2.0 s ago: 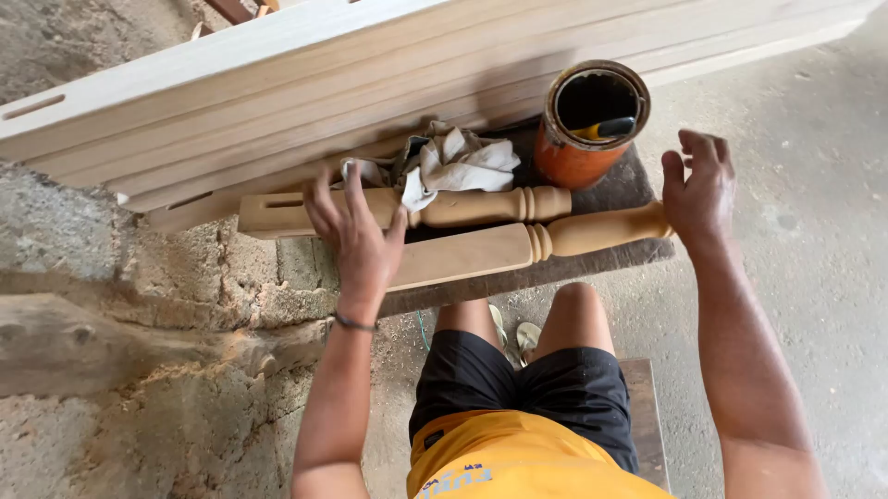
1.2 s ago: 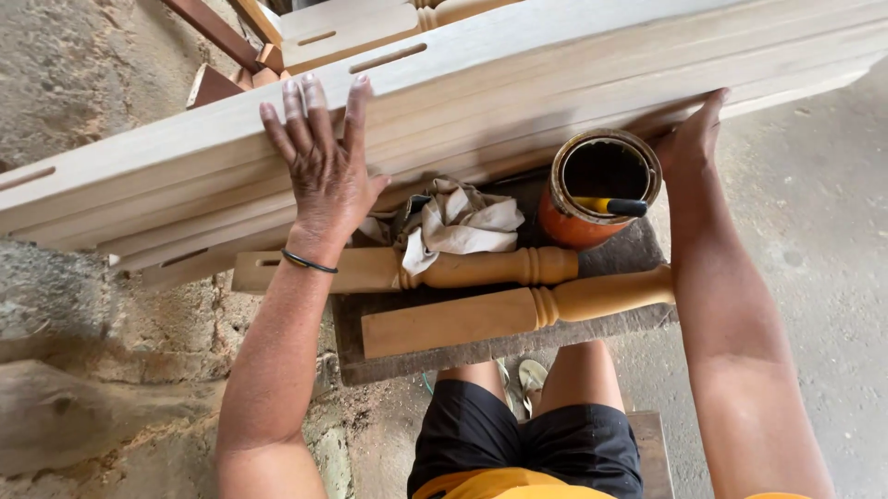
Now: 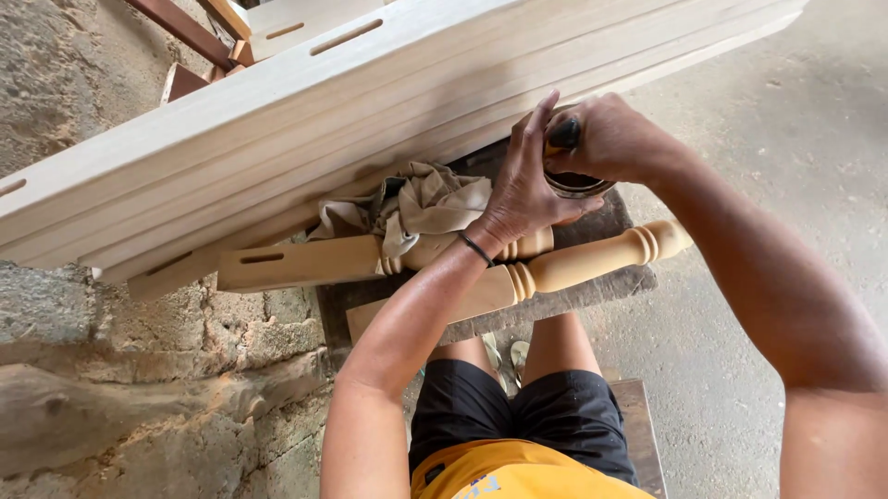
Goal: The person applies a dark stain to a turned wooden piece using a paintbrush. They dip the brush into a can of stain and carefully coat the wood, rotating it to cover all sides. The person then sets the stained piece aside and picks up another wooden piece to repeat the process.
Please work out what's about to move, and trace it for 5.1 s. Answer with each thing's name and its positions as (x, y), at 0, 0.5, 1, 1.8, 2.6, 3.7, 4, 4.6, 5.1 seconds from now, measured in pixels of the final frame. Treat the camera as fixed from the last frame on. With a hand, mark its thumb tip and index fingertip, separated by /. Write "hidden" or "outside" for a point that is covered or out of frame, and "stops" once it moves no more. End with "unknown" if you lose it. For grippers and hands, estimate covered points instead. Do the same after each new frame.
turned wooden leg: (519, 281) (519, 281) (519, 281) (519, 281) (519, 281) (524, 272) (571, 259) (614, 241) (672, 257)
yellow-handled paintbrush: (561, 137) (670, 130) (727, 160) (776, 86) (813, 87) (858, 307) (845, 309) (822, 279) (820, 260)
orange can of stain: (573, 164) (591, 166) (599, 176) (606, 157) (589, 146) (556, 159) stops
left hand: (598, 204)/(548, 98) (624, 215)/(606, 108) (667, 241)/(659, 134) (638, 207)/(625, 100) (626, 183)/(574, 84) (407, 352)/(368, 308) (454, 334)/(423, 290) (505, 307)/(522, 257) (599, 307)/(604, 243)
right hand: (556, 167)/(547, 151) (644, 167)/(619, 144) (676, 192)/(675, 190) (725, 106)/(729, 92) (780, 69)/(801, 88) (852, 295)/(859, 302) (821, 290)/(840, 288) (759, 256)/(785, 242) (754, 235)/(769, 222)

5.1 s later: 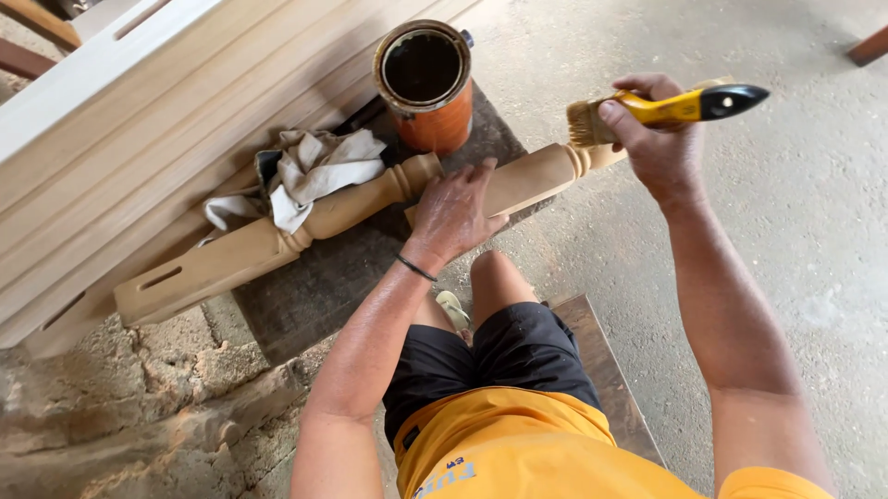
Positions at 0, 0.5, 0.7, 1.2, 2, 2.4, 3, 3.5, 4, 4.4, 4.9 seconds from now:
turned wooden leg: (572, 162) (573, 161) (573, 159) (573, 160) (562, 170) (560, 171) (530, 185) stops
yellow-handled paintbrush: (663, 112) (640, 118) (591, 52) (666, 113) (649, 153) (755, 93) (698, 117) (705, 54) (770, 79) (784, 77) (788, 102)
left hand: (504, 221)/(491, 158) (506, 218)/(490, 166) (506, 217)/(489, 168) (504, 220)/(490, 165) (497, 230)/(480, 178) (497, 234)/(480, 179) (468, 247)/(448, 195) stops
right hand: (607, 107)/(616, 91) (586, 127)/(593, 115) (573, 75)/(564, 71) (617, 121)/(620, 109) (625, 143)/(623, 126) (708, 90)/(732, 69) (659, 120)/(664, 95) (666, 60)/(678, 36) (722, 84)/(727, 70) (731, 77)/(742, 63) (734, 88)/(756, 74)

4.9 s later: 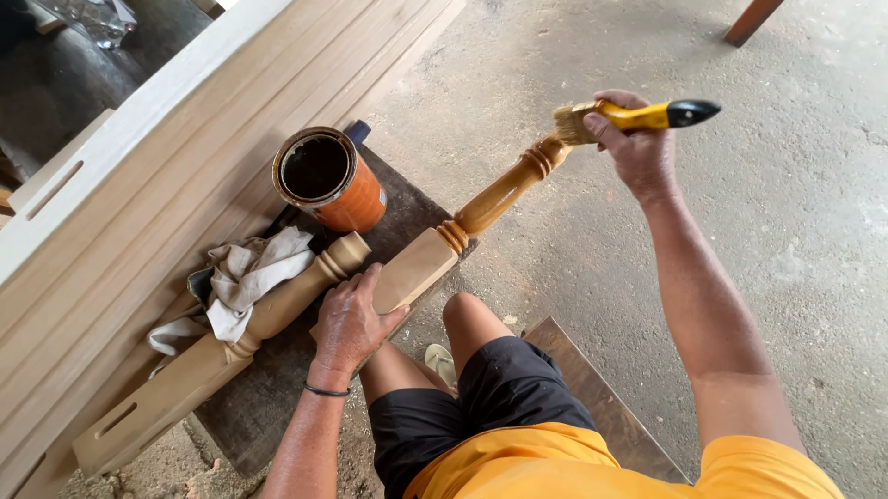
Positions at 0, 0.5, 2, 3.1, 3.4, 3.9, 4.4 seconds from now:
turned wooden leg: (451, 237) (449, 234) (438, 225) stops
yellow-handled paintbrush: (631, 118) (643, 138) (559, 61) (525, 71) (563, 115) (581, 148) (496, 116)
left hand: (407, 312)/(377, 266) (397, 298)/(380, 257) (411, 292)/(380, 248) stops
right hand: (585, 117)/(599, 102) (599, 128)/(611, 114) (522, 70)/(526, 53) (490, 83)/(490, 65) (532, 134)/(527, 116) (542, 159)/(546, 145) (475, 133)/(471, 121)

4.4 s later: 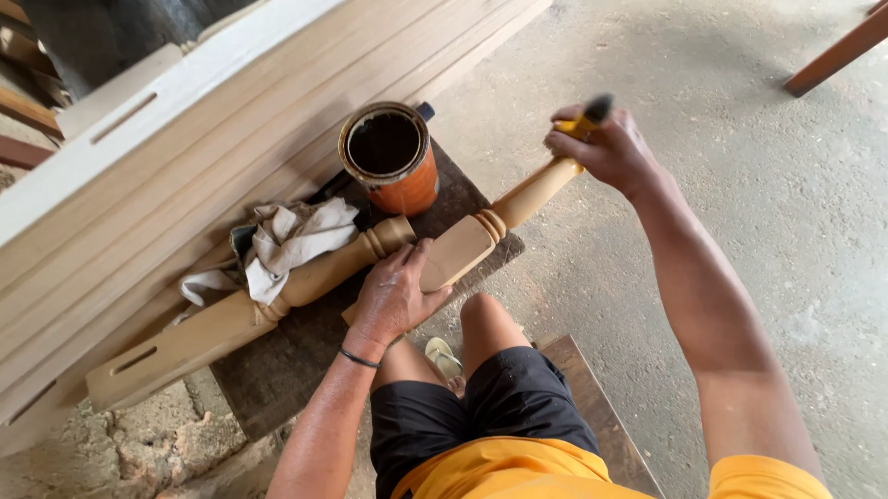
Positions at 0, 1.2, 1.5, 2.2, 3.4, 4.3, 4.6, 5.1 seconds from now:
turned wooden leg: (490, 225) (484, 226) (522, 221) (527, 218) (529, 217) (525, 220) (521, 212) (516, 224)
yellow-handled paintbrush: (577, 128) (551, 190) (555, 156) (576, 177) (628, 175) (623, 226) (606, 204) (602, 256)
left hand: (452, 290)/(428, 238) (445, 288)/(428, 241) (475, 282)/(463, 234) (478, 278)/(468, 229) (483, 280)/(466, 227) (479, 267)/(474, 224) (476, 269)/(459, 223) (479, 278)/(459, 227)
right hand: (550, 141)/(549, 127) (515, 209)/(515, 191) (517, 166)/(520, 146) (528, 180)/(534, 164) (593, 170)/(602, 152) (571, 221)/(583, 203) (557, 195)/(569, 173) (560, 255)/(566, 238)

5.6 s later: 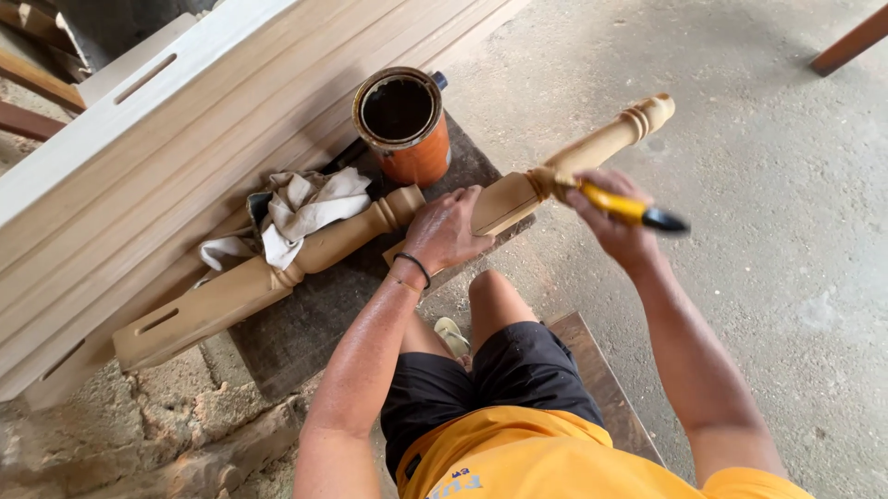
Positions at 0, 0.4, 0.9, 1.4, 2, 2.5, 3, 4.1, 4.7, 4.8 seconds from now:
yellow-handled paintbrush: (613, 202) (651, 148) (653, 124) (670, 139) (692, 147) (705, 156) (705, 65) (713, 43) (786, 143) (779, 131)
left hand: (491, 242)/(480, 192) (495, 241)/(480, 189) (493, 240)/(478, 188) (495, 241)/(480, 188) (492, 242)/(479, 191) (493, 241)/(480, 190) (494, 240)/(480, 191) (494, 237)/(480, 185) (477, 221)/(470, 184) (476, 218)/(472, 187)
right hand: (569, 200)/(578, 178) (611, 143)/(622, 130) (617, 120)/(631, 101) (638, 129)/(650, 111) (659, 136)/(677, 120) (665, 145)/(675, 143) (663, 66)/(677, 55) (679, 46)/(689, 33) (744, 124)/(746, 127) (736, 114)/(743, 115)

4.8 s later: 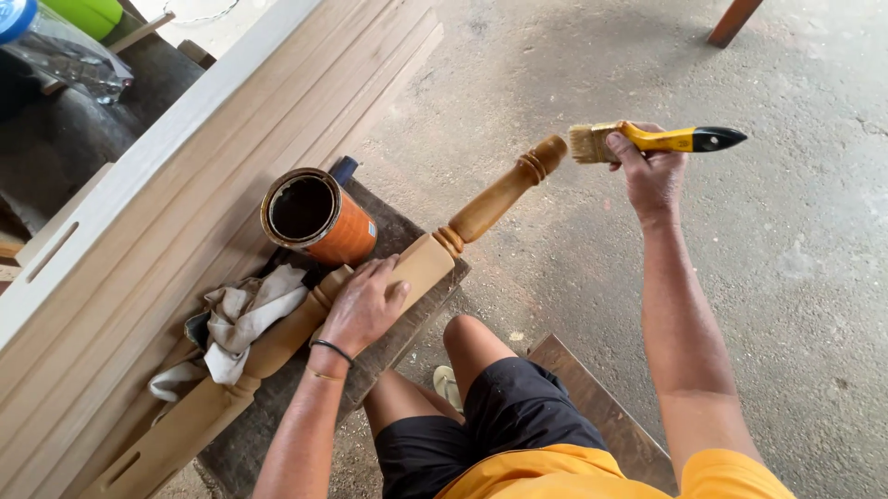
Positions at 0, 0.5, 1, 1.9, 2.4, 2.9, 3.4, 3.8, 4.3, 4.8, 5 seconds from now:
yellow-handled paintbrush: (652, 141) (588, 91) (624, 131) (578, 123) (567, 116) (559, 121) (510, 207) (560, 146) (514, 127) (491, 187) (502, 216)
left hand: (408, 287)/(399, 258) (425, 303)/(401, 259) stops
right hand: (611, 135)/(618, 134) (551, 95)/(558, 83) (582, 137)/(593, 132) (542, 128)/(548, 118) (524, 126)/(532, 117) (525, 127)/(533, 120) (488, 207)/(490, 195) (526, 152)/(536, 148) (480, 139)/(488, 128) (462, 192)/(469, 188) (468, 223)/(474, 220)

